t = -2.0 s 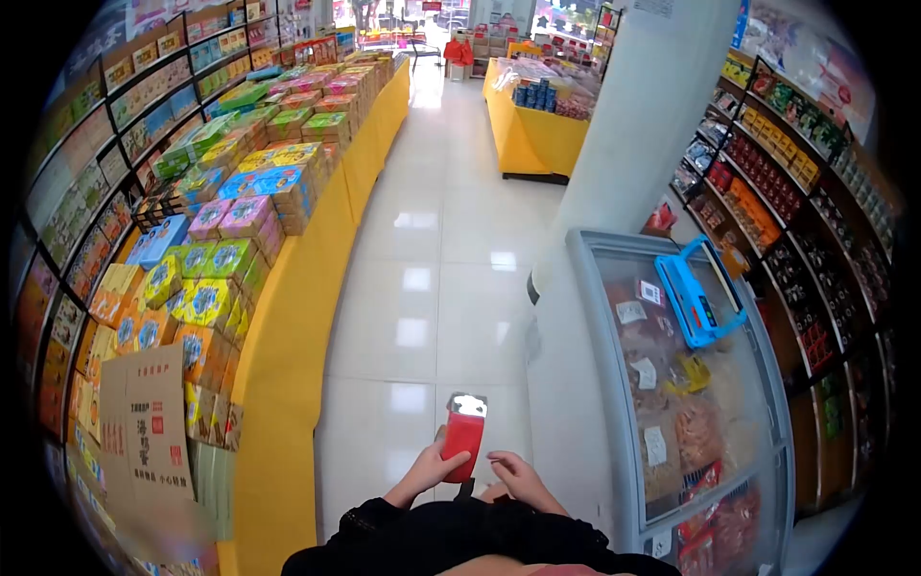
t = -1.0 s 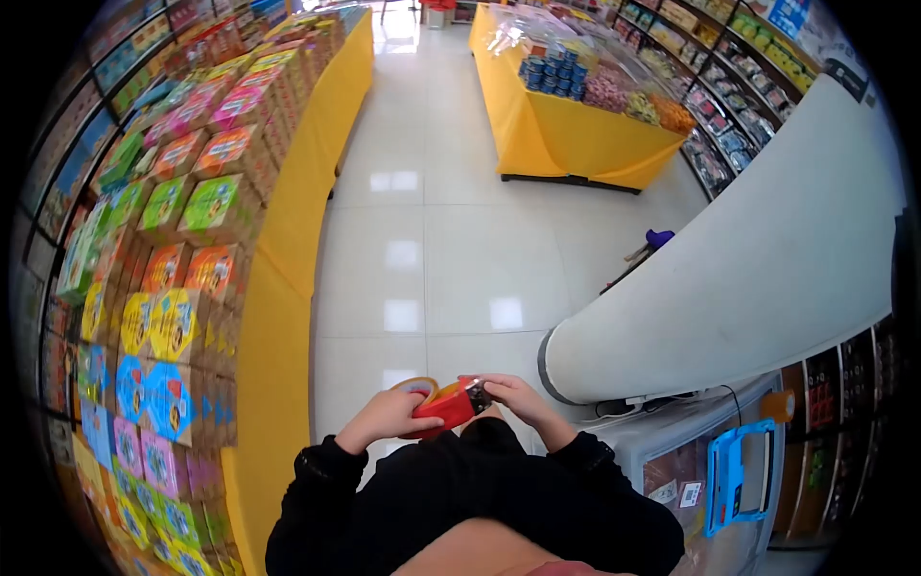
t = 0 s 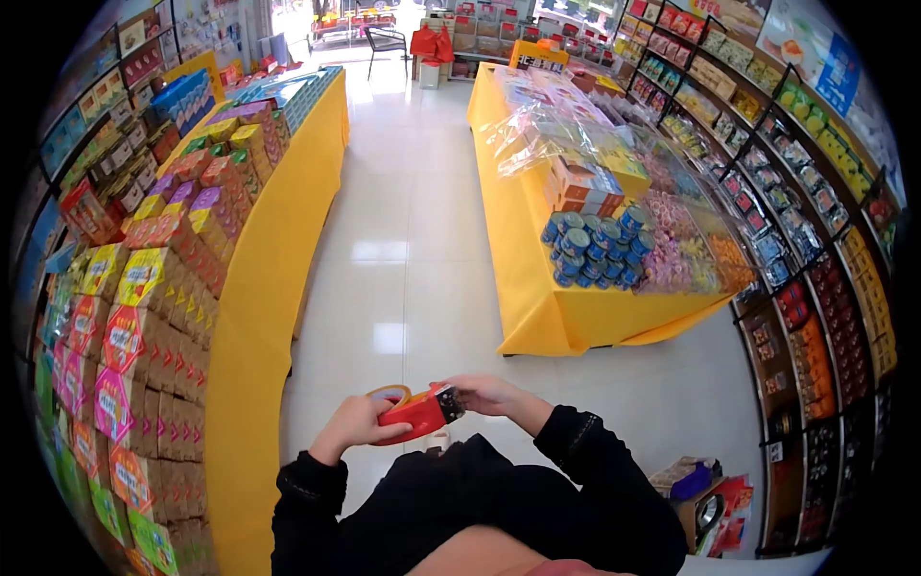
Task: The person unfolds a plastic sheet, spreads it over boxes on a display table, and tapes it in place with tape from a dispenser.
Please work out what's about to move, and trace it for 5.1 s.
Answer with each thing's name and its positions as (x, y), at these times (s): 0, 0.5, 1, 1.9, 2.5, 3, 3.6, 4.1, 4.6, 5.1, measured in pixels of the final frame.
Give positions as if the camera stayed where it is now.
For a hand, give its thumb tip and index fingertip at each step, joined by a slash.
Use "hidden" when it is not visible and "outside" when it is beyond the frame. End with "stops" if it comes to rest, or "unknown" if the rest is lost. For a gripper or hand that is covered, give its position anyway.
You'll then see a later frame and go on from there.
red tape dispenser: (413, 412) (471, 159) (436, 85) (542, 79) (573, 92) stops
strip of yellow tape: hidden (516, 224) (487, 121) (542, 155) (511, 162) (531, 135) (458, 79) (457, 70) (465, 67) (494, 89)
clear plastic sheet: (540, 137) (540, 137) (540, 137) (540, 137) (540, 137) (540, 137) (540, 137) (540, 137) (540, 137) (563, 139)
left hand: (409, 428)/(393, 419) (457, 164)/(445, 157) (433, 82)/(425, 83) (541, 73)/(540, 78) (572, 94)/(571, 94) (540, 64)/(553, 68) (524, 28)/(524, 28) (522, 25)/(522, 24) (529, 30)/(529, 24) (581, 97)/(582, 98)
right hand: (451, 381)/(434, 388) (524, 144)/(513, 150) (504, 65)/(500, 68) (547, 90)/(547, 92) (538, 90)/(538, 91) (550, 65)/(553, 65) (514, 36)/(518, 29) (519, 27)/(521, 22) (528, 28)/(531, 24) (607, 127)/(614, 134)

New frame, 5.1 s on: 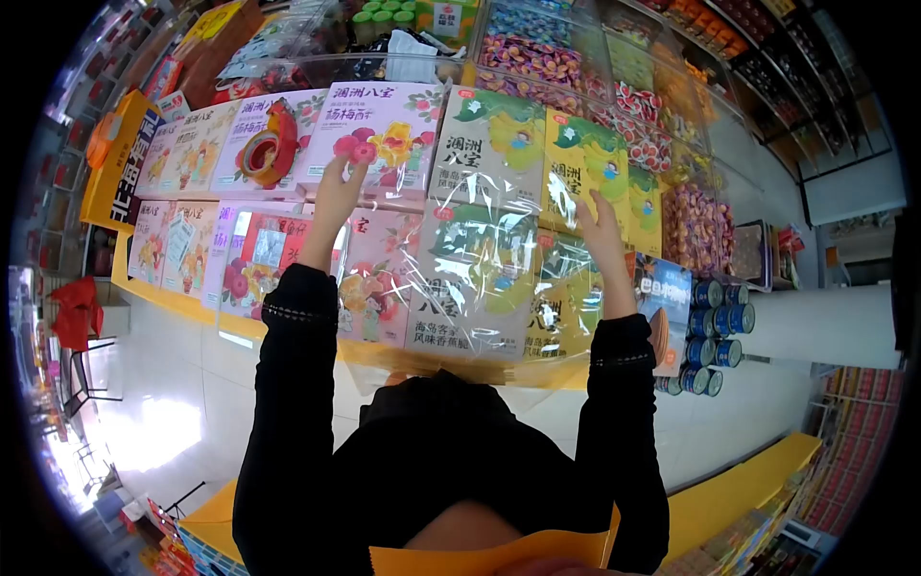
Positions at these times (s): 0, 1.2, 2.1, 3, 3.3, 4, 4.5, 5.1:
clear plastic sheet: (475, 274) (466, 290) (474, 260) (469, 281) (467, 279) (466, 278) (468, 272) (477, 269)
left hand: (362, 162)/(351, 150) (345, 205)/(341, 205) (460, 150)/(469, 151) (416, 155)/(434, 152) (411, 168)/(431, 163) (432, 180)/(429, 171) (463, 190)/(465, 155) (474, 230)/(484, 190)
right hand: (584, 205)/(596, 192) (604, 249)/(604, 239) (537, 174)/(529, 165) (559, 193)/(542, 180) (557, 195)/(538, 182) (519, 194)/(526, 181) (485, 210)/(512, 168) (488, 331)/(459, 305)

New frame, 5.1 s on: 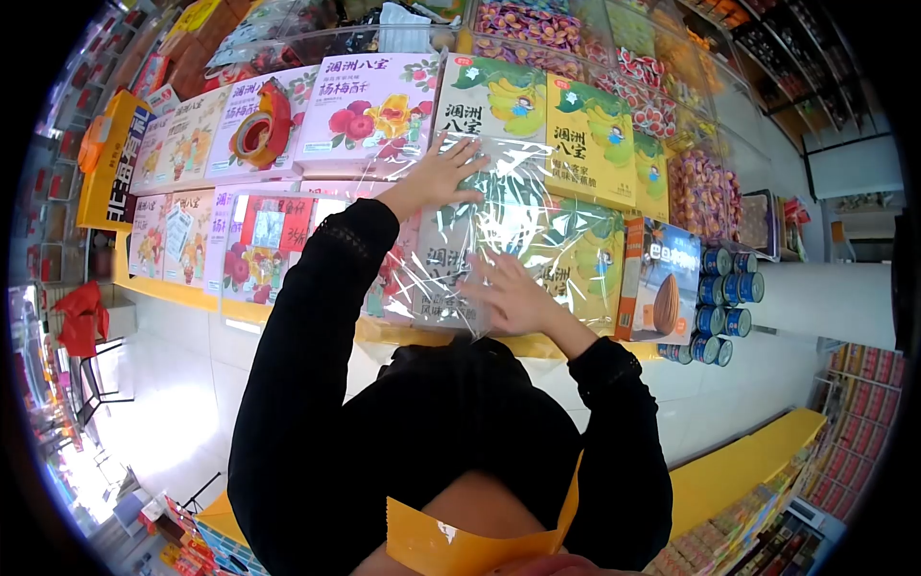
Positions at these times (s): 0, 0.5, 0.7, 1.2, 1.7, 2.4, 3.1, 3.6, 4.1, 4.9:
right hand: (497, 300)/(466, 274) (465, 319)/(447, 290) (456, 289)/(444, 272) (465, 213)/(474, 221) (476, 207)/(488, 214) (423, 231)/(428, 199) (393, 289)/(380, 261) (442, 272)/(456, 228) (440, 270)/(461, 222) (493, 291)/(505, 252)

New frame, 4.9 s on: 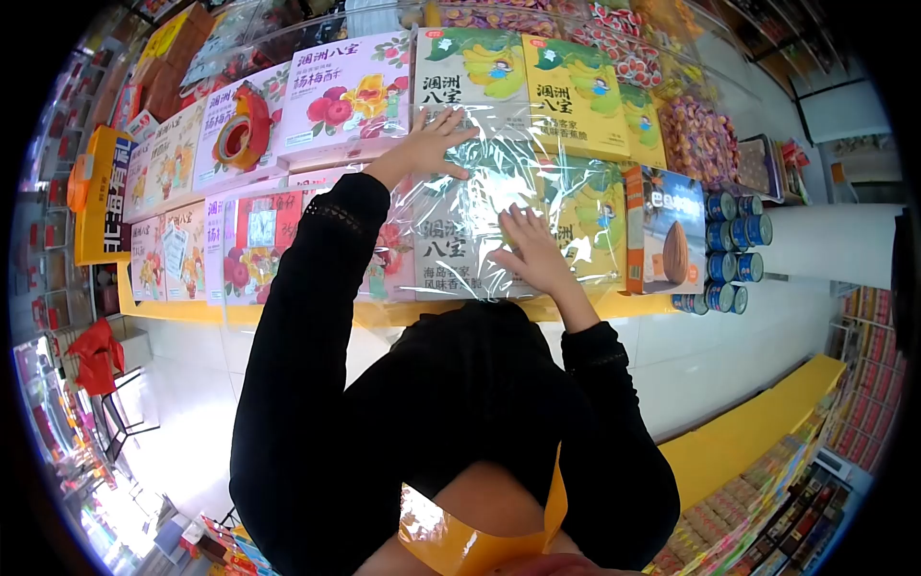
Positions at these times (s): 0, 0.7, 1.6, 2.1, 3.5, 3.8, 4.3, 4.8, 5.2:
strip of yellow tape: (486, 552) (486, 552) (486, 552) (486, 552) (521, 548) (541, 536) (558, 258) (457, 181) (452, 173)
left hand: (464, 178)/(476, 130) (463, 178)/(475, 130) (387, 227)/(385, 223) (373, 227)/(374, 229) (475, 203)/(468, 173) (476, 204)/(466, 174) (475, 206)/(468, 174) (478, 217)/(466, 194) (479, 218)/(468, 193)
right hand: (494, 255)/(501, 214) (419, 262)/(405, 232) (419, 262)/(405, 233) unknown

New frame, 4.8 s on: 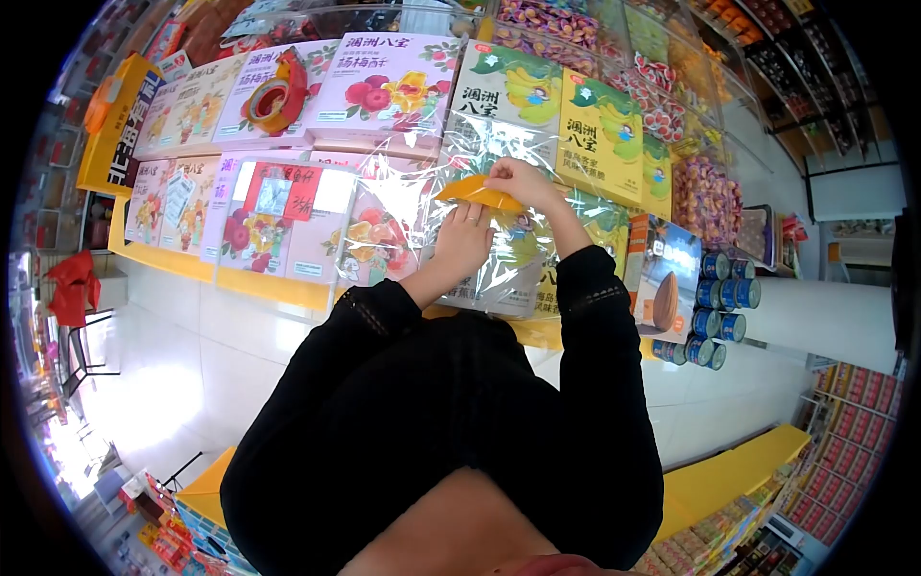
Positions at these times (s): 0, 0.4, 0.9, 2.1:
clear plastic sheet: (482, 226) (480, 226) (477, 223) (461, 231)
left hand: (491, 231)/(484, 207) (492, 233)/(487, 206) (491, 213)/(485, 184) (453, 239)/(446, 210)
right hand: (487, 182)/(492, 179) (483, 183)/(496, 177) (484, 183)/(495, 175) (478, 148)/(484, 119)

